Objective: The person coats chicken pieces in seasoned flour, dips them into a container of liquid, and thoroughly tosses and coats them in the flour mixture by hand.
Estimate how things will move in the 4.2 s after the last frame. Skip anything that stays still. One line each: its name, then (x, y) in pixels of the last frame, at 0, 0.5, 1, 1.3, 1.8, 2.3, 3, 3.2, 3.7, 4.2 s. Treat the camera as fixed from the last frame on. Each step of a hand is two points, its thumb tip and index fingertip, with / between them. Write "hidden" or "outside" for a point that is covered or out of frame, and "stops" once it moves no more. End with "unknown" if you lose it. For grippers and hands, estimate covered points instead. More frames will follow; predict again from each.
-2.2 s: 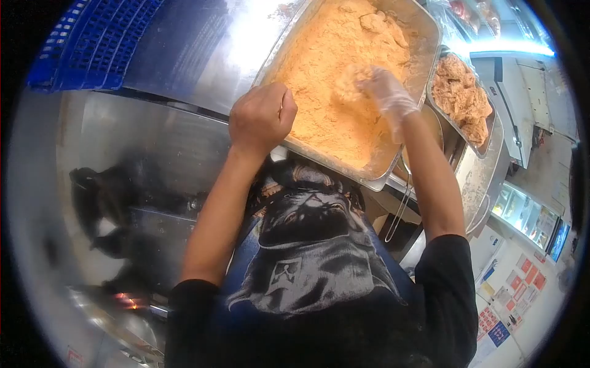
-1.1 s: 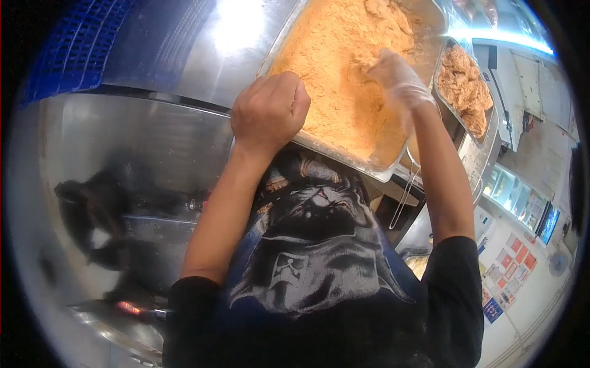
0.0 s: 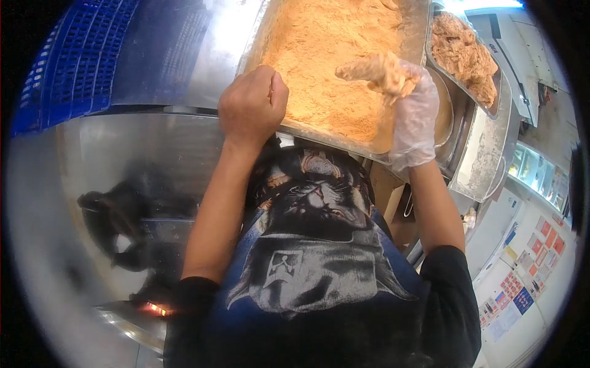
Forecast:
floured chicken piece: (378, 74) (461, 82) (495, 93) (495, 93) (495, 93) hidden hidden hidden hidden hidden
plump chicken drumstick: hidden hidden hidden hidden hidden hidden outside (358, 21) (314, 49) (314, 49)
left hand: (276, 77)/(273, 80) (277, 78)/(273, 82) (276, 78)/(275, 78) (405, 109)/(408, 93) (414, 129)/(402, 124) (282, 68)/(273, 66) (273, 72)/(272, 67) stops
right hand: (382, 73)/(395, 60) (458, 75)/(459, 73) (501, 84)/(500, 76) (487, 62)/(466, 36) (393, 34)/(382, 31) outside outside outside outside (352, 51)/(357, 39)

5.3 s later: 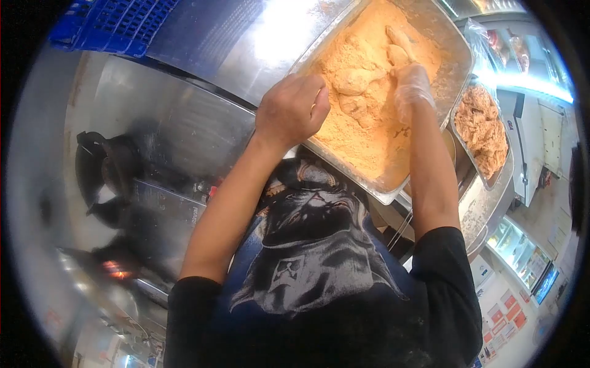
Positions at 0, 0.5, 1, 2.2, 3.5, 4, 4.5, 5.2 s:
chicken thigh piece: (356, 107) (356, 107) (356, 107) (356, 107) (359, 115) (373, 98) (370, 105) (367, 112)
plump chicken drumstick: (355, 81) (355, 81) (355, 81) (355, 81) (355, 81) (355, 81) (357, 84) (356, 95)
pair of chicken drumsticks: (399, 48) (394, 43) (413, 59) (440, 155) (337, 104) stops
right hand: (400, 39)/(394, 32) (406, 39)/(396, 35) (418, 52)/(426, 58) (442, 155)/(447, 145) (356, 122)/(367, 119) (373, 101)/(375, 91) (373, 93)/(377, 86) (370, 109)/(370, 94)

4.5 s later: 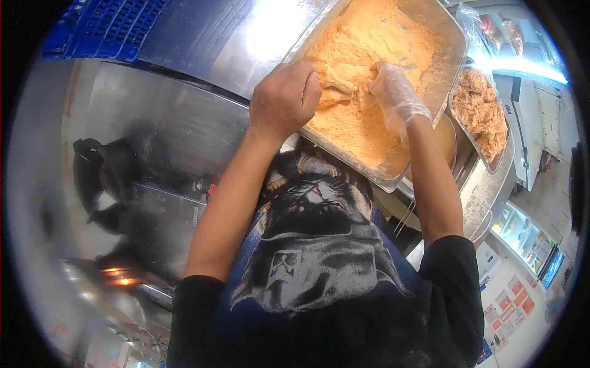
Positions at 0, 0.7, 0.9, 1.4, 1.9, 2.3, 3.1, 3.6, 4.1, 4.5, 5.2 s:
chicken thigh piece: (366, 92) (363, 98) (367, 102) (458, 157) (435, 151) (465, 152) (409, 132) (378, 123) stops
plump chicken drumstick: (350, 72) (350, 81) (357, 80) (459, 134) (436, 142) (464, 132) (357, 111) stops
ragged chicken piece: hidden hidden hidden hidden hidden hidden hidden hidden (386, 80) (378, 67) (364, 48)
right hand: (368, 79)/(372, 73) (365, 95)/(365, 80) (374, 97)/(376, 80) (470, 148)/(468, 141) (436, 143)/(439, 143) (473, 147)/(472, 141) (351, 72)/(355, 61) (386, 53)/(385, 51) (385, 82)/(388, 72) (377, 41)/(384, 31) (367, 51)/(369, 54)

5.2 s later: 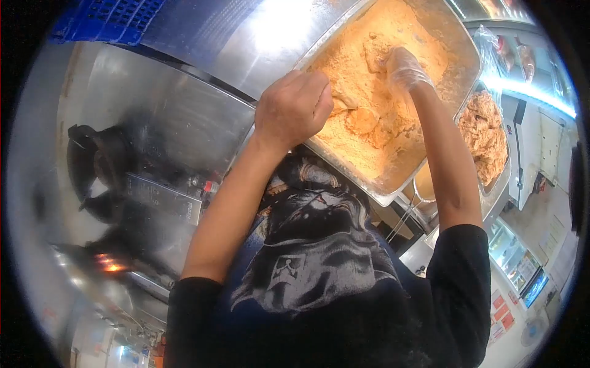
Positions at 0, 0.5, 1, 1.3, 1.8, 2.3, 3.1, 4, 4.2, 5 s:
ragged chicken piece: (378, 58) (383, 51) (426, 107) (458, 128) (447, 173) (455, 182) (363, 78) (379, 85) stops
small floured chicken piece: hidden hidden (410, 57) (410, 57) (410, 57) (410, 57) (362, 32) (399, 51) (410, 57) (410, 57)
right hand: (379, 60)/(381, 63) (388, 63)/(392, 65) (430, 105)/(437, 102) (458, 131)/(460, 124) (448, 169)/(451, 170) (461, 178)/(462, 175) (355, 43)/(355, 32) (389, 98)/(387, 87) (388, 93)/(388, 77) (361, 71)/(359, 65)

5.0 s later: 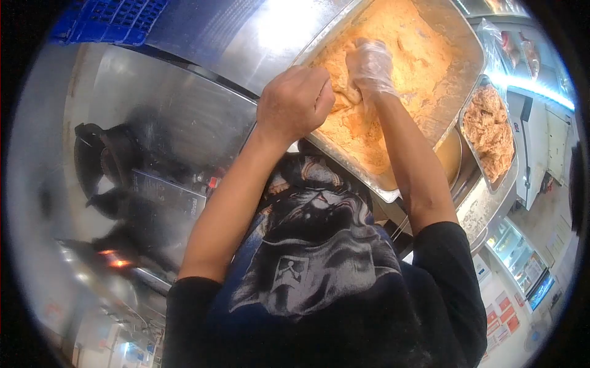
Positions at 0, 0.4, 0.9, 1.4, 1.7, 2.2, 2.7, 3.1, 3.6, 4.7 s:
ragged chicken piece: (387, 77) (387, 77) (369, 63) (374, 49) (374, 49) (374, 49) (374, 49) (374, 49) (357, 71) (366, 76)
left hand: (324, 83)/(322, 82) (326, 84)/(318, 86) (323, 83)/(322, 83) (325, 85)/(325, 82) (395, 114)/(386, 104) (418, 156)/(406, 153) (331, 88)/(323, 91) (329, 95)/(321, 100) stops
right hand: (364, 65)/(362, 60) (378, 27)/(370, 24) (367, 69)/(368, 59) (394, 22)/(387, 20) (413, 50)/(403, 41) (411, 61)/(409, 43) (405, 25)/(411, 20) (363, 12)/(365, 4) (352, 72)/(331, 59) (375, 61)/(362, 49)

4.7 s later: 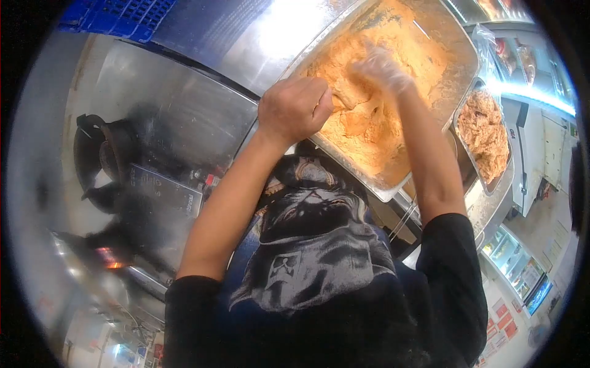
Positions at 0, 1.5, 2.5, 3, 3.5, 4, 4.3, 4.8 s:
ragged chicken piece: (363, 78) (356, 77) (407, 79) (421, 109) (411, 97) (414, 104) (458, 107) (495, 123)
right hand: (372, 64)/(359, 52) (355, 74)/(356, 68) (415, 78)/(414, 76) (439, 107)/(439, 101) (416, 92)/(420, 89) (422, 108)/(427, 95) (474, 113)/(467, 101) (522, 133)/(522, 126)

